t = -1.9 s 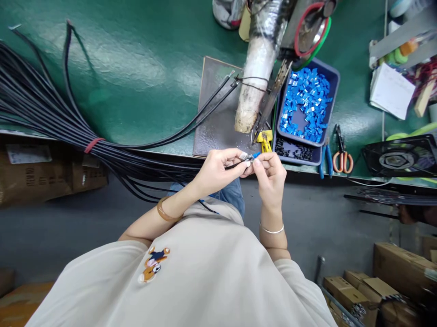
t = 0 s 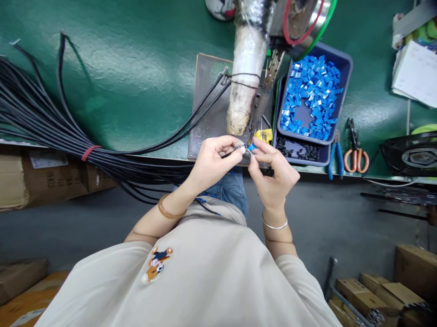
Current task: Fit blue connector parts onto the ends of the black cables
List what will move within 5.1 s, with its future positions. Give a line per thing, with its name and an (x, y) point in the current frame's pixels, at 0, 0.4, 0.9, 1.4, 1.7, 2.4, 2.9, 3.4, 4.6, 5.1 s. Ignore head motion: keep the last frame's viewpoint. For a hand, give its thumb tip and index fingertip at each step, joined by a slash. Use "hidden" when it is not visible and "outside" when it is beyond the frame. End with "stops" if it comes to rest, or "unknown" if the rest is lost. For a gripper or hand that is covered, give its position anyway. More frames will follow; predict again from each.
black cable: (227, 153) (225, 156) (221, 161) (223, 160) (224, 160) (225, 158) (228, 180) hidden hidden hidden
black cable: (203, 100) (203, 100) (203, 100) (203, 100) (203, 100) (203, 100) (203, 100) (193, 85) (215, 170) (229, 174)
blue connector part: (251, 147) (249, 150) (249, 154) (249, 151) (250, 150) (249, 149) (250, 178) hidden hidden hidden
left hand: (243, 152)/(241, 157) (243, 154)/(240, 158) (241, 160)/(240, 158) (238, 156)/(236, 159) (237, 154)/(237, 156) (237, 154)/(238, 156) (245, 187)/(240, 186) (198, 108)/(192, 114) (241, 164)/(233, 171) (237, 170)/(239, 174)
right hand: (253, 160)/(251, 163) (251, 161)/(250, 166) (253, 161)/(254, 165) (252, 162)/(253, 166) (252, 160)/(253, 164) (252, 160)/(251, 164) (289, 155)/(291, 160) (431, 247)/(386, 218) (309, 155)/(308, 157) (307, 149)/(306, 151)

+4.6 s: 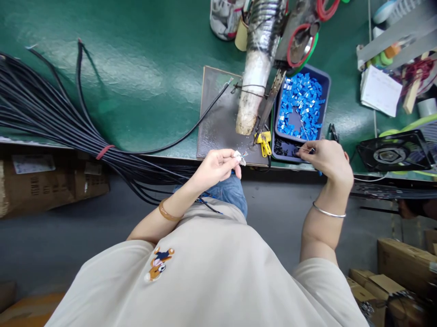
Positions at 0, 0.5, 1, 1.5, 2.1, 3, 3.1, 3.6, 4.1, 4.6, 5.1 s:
black cable: (229, 163) (239, 168) (245, 183) (226, 162) (242, 164) (237, 166) (236, 166) (236, 167) (235, 166) (235, 164) (236, 168)
left hand: (250, 159)/(240, 167) (243, 166)/(246, 169) (251, 188)/(248, 191) (242, 160)/(235, 160) (251, 167)/(246, 165) (246, 169)/(246, 166) (246, 169)/(246, 166) (248, 169)/(245, 166) (249, 164)/(244, 168) (249, 163)/(243, 166) (250, 168)/(246, 170)

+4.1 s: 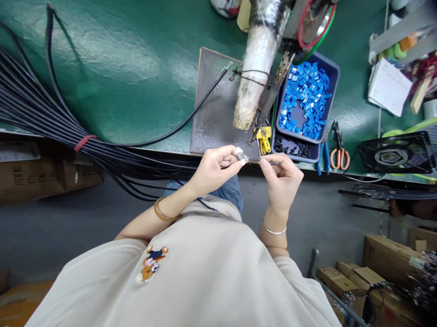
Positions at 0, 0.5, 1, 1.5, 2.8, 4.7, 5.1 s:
black cable: (231, 164) (230, 162) (231, 167) (235, 193) (230, 158) (226, 155) (234, 159)
left hand: (246, 162)/(241, 167) (247, 161)/(239, 164) (247, 167)/(242, 168) (245, 201)/(238, 205) (249, 158)/(240, 158) (241, 158)/(234, 154) (250, 159)/(243, 161)
right hand: (260, 160)/(259, 163) (252, 166)/(247, 160) (250, 167)/(250, 171) (298, 149)/(297, 151) (307, 144)/(306, 149) (216, 164)/(218, 160) (256, 179)/(256, 174)

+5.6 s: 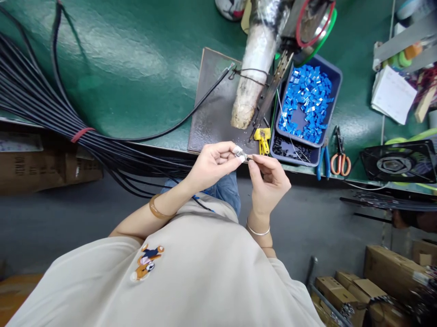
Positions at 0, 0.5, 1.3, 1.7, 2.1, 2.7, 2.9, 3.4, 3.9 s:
black cable: (230, 158) (229, 160) (225, 171) (224, 170) (224, 168) (225, 171) (225, 172) (226, 178) (227, 209)
small black connector part: (249, 157) (248, 158) (239, 164) (242, 167) (243, 166) (243, 170) (244, 173) (241, 180) (243, 225)
left hand: (248, 160)/(239, 162) (246, 160)/(242, 163) (238, 176)/(230, 173) (242, 175)/(237, 179) (241, 172)/(230, 185) (242, 177)/(232, 185) (243, 179)/(236, 184) (239, 184)/(231, 190) (235, 224)/(234, 232)
right hand: (250, 162)/(251, 157) (251, 163)/(251, 159) (241, 170)/(243, 162) (244, 173)/(245, 172) (250, 168)/(247, 169) (248, 174)/(247, 175) (247, 176)/(247, 178) (242, 181)/(243, 184) (299, 155)/(301, 151)

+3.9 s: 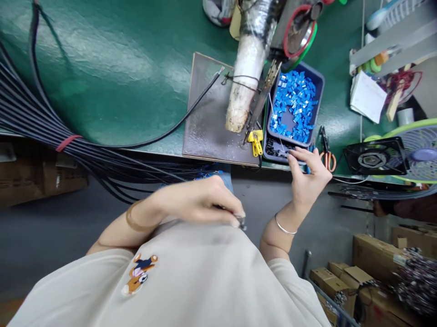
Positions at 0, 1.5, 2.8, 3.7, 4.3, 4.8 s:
black cable: (227, 211) (222, 160) (230, 159) (230, 151) stops
blue connector part: hidden hidden (250, 157) (246, 146) stops
left hand: (235, 225)/(235, 233) (240, 162)/(232, 163) (244, 160)/(239, 161) (242, 152)/(239, 157) stops
right hand: (291, 155)/(292, 151) (292, 114)/(293, 116) (248, 166)/(249, 164) (249, 158)/(250, 163) stops

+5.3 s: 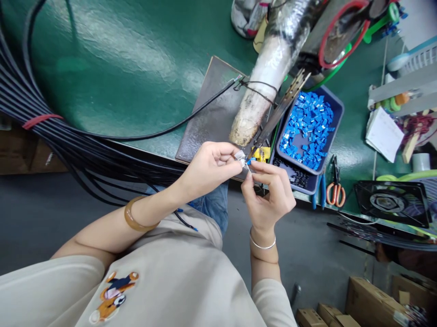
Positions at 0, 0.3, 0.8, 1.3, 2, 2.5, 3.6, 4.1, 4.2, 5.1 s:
black cable: (227, 162) (228, 162) (228, 161) (227, 172) (221, 180) (222, 189) (219, 176) (224, 168) stops
blue connector part: (249, 162) (249, 163) (250, 163) (246, 170) (248, 178) (248, 180) (245, 176) (244, 170) (244, 169) (248, 167)
left hand: (243, 167)/(240, 170) (243, 169)/(237, 171) (244, 168)/(238, 172) (243, 175)/(240, 176) (234, 180)/(237, 183) (234, 187)/(239, 190) (238, 179)/(235, 179) (239, 172)/(235, 172) (240, 170)/(235, 172) (241, 171)/(240, 169)
right hand: (248, 174)/(248, 180) (248, 175)/(248, 182) (249, 173)/(248, 178) (250, 174)/(248, 176) (278, 181)/(271, 184) (244, 185)/(244, 192) (249, 179)/(250, 184) (246, 178)/(243, 178) (247, 176)/(245, 178) (249, 174)/(250, 177)

